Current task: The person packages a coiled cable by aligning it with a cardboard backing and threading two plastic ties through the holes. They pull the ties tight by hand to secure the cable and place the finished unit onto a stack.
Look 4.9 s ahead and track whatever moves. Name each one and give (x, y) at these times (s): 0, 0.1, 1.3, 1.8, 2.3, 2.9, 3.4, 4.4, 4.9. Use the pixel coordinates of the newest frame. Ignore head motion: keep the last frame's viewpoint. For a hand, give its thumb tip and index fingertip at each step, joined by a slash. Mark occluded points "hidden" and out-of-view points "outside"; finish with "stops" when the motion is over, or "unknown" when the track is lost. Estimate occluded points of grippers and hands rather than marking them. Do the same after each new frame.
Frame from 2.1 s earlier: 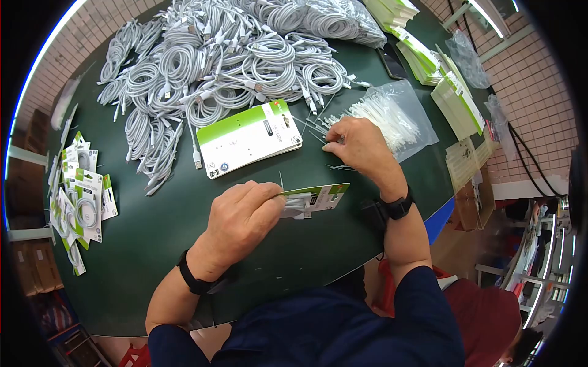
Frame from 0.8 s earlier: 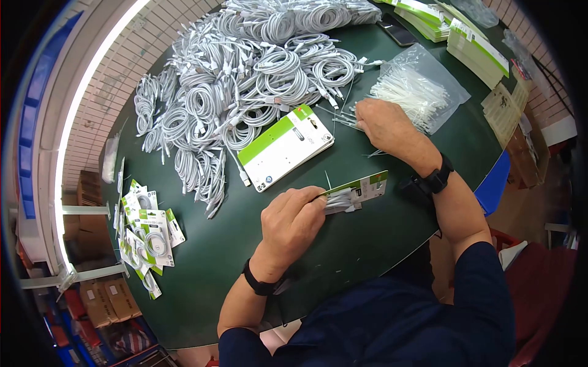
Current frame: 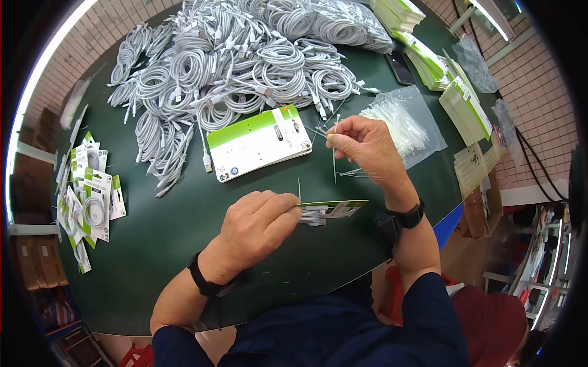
green and white cardboard backing: (329, 208) (329, 211) (330, 211) (331, 211) (330, 210) (330, 210) (330, 209) (324, 213) (304, 216)
coiled white cable: (312, 216) (312, 218) (315, 219) (314, 218) (314, 218) (314, 218) (314, 218) (313, 220) (295, 221)
white plastic zip tie: (334, 149) (328, 155) (304, 177) (303, 179) (302, 180) (303, 181) (302, 201) (320, 222) (292, 174)
right hand: (330, 137)/(327, 136) (323, 142)/(322, 144) (299, 162)/(306, 169) (298, 170)/(306, 176) (294, 175)/(303, 180) (297, 171)/(305, 177) (296, 188)/(302, 189) (297, 202)/(292, 195) (321, 145)/(315, 142)

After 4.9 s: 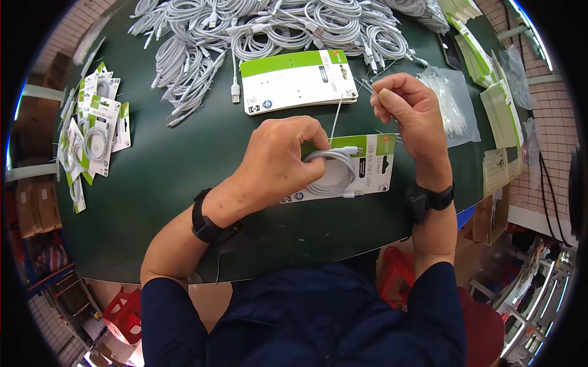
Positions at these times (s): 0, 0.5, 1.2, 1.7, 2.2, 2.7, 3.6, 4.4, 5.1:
green and white cardboard backing: (340, 169) (337, 174) (337, 173) (338, 173) (333, 170) (330, 164) (325, 162) (321, 163) (322, 167)
coiled white cable: (329, 172) (332, 171) (332, 170) (332, 171) (330, 169) (327, 162) (322, 161) (319, 162) (318, 165)
white plastic zip tie: (336, 119) (330, 124) (336, 127) (336, 124) (331, 136) (337, 149) (333, 133) (331, 142) (327, 141)
left hand: (310, 160)/(315, 149) (315, 157)/(319, 149) (318, 156)/(319, 150) (318, 158)/(321, 151) (325, 154)/(328, 145) (316, 146)/(326, 137) (309, 145)/(318, 138) stops
right hand: (377, 94)/(369, 91) (333, 140)/(340, 132) (331, 130)/(342, 126) (334, 127)/(342, 120) (333, 143)/(327, 133) (348, 170)/(333, 159) (337, 153)/(333, 141) (338, 156)/(333, 152) (334, 161)/(323, 150)

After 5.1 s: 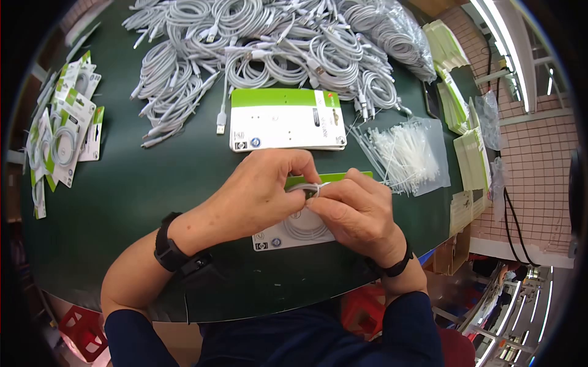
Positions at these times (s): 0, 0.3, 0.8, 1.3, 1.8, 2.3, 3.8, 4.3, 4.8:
green and white cardboard backing: (309, 217) (309, 221) (335, 211) (344, 213) (346, 233) (346, 232) (320, 184) (318, 184) (334, 176)
coiled white cable: (305, 214) (304, 219) (319, 214) (322, 215) (327, 239) (329, 234) (317, 188) (314, 188) (333, 181)
left hand: (296, 194)/(306, 185) (301, 198)/(308, 191) (301, 195)/(320, 185) (307, 197)/(322, 185) (309, 224)/(349, 210) (317, 236)/(341, 218) (303, 172)/(314, 141) (306, 176)/(319, 144) (317, 166)/(332, 92)
right hand: (322, 211)/(315, 202) (321, 218)/(317, 210) (398, 145)/(400, 141) (324, 220)/(314, 181) (329, 192)/(335, 185) (334, 187)/(336, 189) (327, 183)/(344, 171) (328, 184)/(345, 164) (344, 176)/(369, 126)

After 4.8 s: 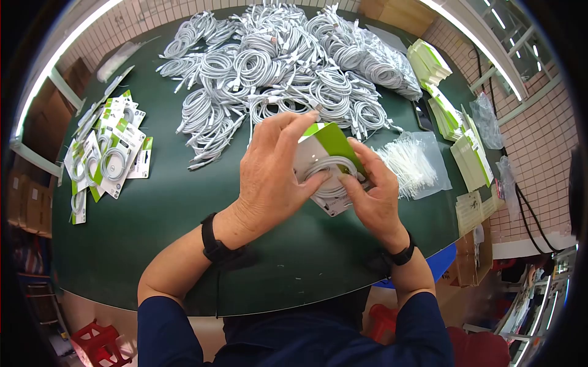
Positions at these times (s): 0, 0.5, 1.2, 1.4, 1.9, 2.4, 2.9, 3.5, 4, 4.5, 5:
green and white cardboard backing: (329, 174) (319, 170) (322, 174) (330, 169) (329, 169) (334, 179) (346, 201) (320, 155) (316, 159) stops
coiled white cable: (329, 178) (320, 173) (321, 179) (331, 174) (329, 176) (336, 193) hidden hidden hidden hidden hidden
white plastic zip tie: hidden hidden hidden hidden hidden hidden (368, 180) hidden hidden (334, 136) (341, 133)
white plastic zip tie: hidden hidden hidden hidden hidden hidden (361, 153) (362, 156) (391, 186) (373, 199) (370, 193)
left hand: (317, 170)/(315, 118) (310, 165)/(313, 138) (307, 170)/(308, 144) (321, 164)/(312, 131) (323, 165)/(322, 149) (332, 179)/(330, 172) (342, 215)/(350, 197) (316, 172)/(322, 150) (318, 180)/(313, 166) (317, 180)/(311, 169) (319, 183)/(320, 173)
right hand: (340, 178)/(349, 138) (331, 180)/(335, 152) (332, 183)/(337, 158) (339, 178)/(345, 154) (344, 172)/(355, 150) (358, 162)/(358, 153) (362, 155)/(362, 153) (362, 157)/(365, 152) (378, 179)/(386, 174) (366, 198)/(370, 191) (360, 194)/(365, 188)

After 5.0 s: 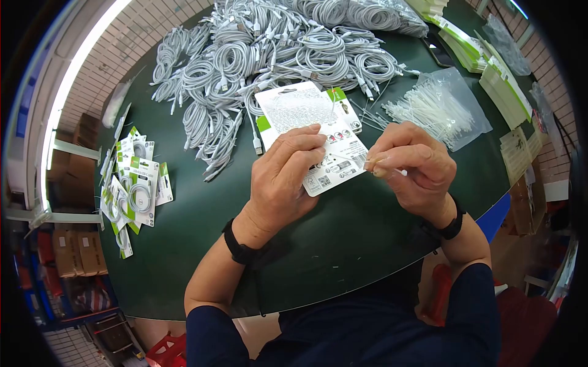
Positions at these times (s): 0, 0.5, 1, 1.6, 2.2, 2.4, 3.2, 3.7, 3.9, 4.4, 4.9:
green and white cardboard backing: (312, 138) (318, 148) (373, 200) (330, 180) (333, 182) (337, 176) (328, 157) (330, 159) (334, 165) (344, 178) (343, 176)
coiled white cable: hidden hidden (366, 213) (330, 180) (332, 184) (337, 178) (334, 159) (334, 161) (336, 165) (346, 179) (342, 179)
white plastic zip tie: (333, 101) (341, 116) (356, 167) hidden hidden hidden hidden hidden hidden hidden hidden
white plastic zip tie: (381, 167) (372, 175) (390, 178) (331, 175) (333, 167) (345, 159) (334, 167) (334, 167) (336, 167) (354, 154) (348, 160)
left hand: (327, 164)/(319, 155) (334, 177)/(331, 165) (358, 205)/(353, 196) (305, 138)/(317, 137) (318, 144)/(325, 139) (332, 154)/(333, 137) (318, 146)/(318, 124) (320, 146)/(320, 125) (324, 150)/(322, 127) (337, 161)/(338, 140) (336, 162)/(335, 141)
right hand: (371, 170)/(372, 164) (361, 176)/(357, 170) (385, 185)/(368, 168) (350, 182)/(330, 180) (346, 170)/(338, 166) (349, 161)/(346, 156) (345, 197)/(346, 195) (342, 196)/(346, 193) (341, 185)/(345, 181) (356, 148)/(359, 139) (358, 160)/(346, 153)

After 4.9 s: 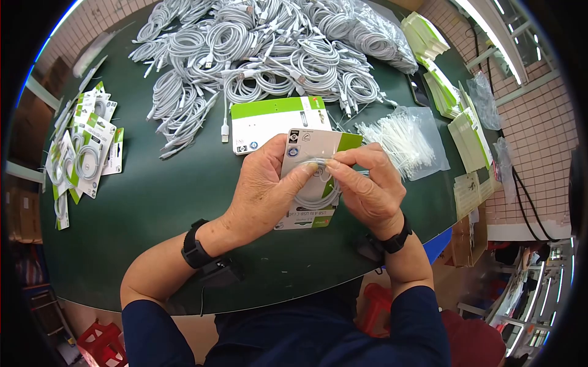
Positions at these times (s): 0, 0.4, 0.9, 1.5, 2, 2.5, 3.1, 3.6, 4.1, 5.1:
green and white cardboard backing: (316, 182) (315, 179) (316, 179) (317, 185) (312, 183) (329, 198) (329, 201) (327, 204) (308, 200) (308, 154)
coiled white cable: (315, 184) (315, 183) (315, 183) (316, 187) (316, 187) (328, 203) (329, 205) (325, 209) (308, 203) (311, 152)
white plastic zip tie: (326, 167) (329, 173) (327, 172) (326, 171) (326, 167) (337, 190) (336, 192) (328, 193) hidden hidden
left hand: (313, 167)/(316, 146) (313, 167)/(316, 144) (314, 168)/(315, 144) (316, 171)/(315, 149) (315, 171)/(315, 145) (324, 190)/(324, 168) (326, 192)/(325, 170) (329, 196)/(323, 172) (315, 175)/(311, 158) (297, 151)/(297, 127)
right hand: (334, 169)/(330, 160) (333, 174)/(335, 169) (331, 170)/(334, 165) (332, 169)/(332, 164) (348, 150)/(352, 139) (341, 163)/(334, 165) (339, 169)/(335, 171) (325, 154)/(340, 154) (379, 120)/(375, 126) (333, 145)/(331, 147)

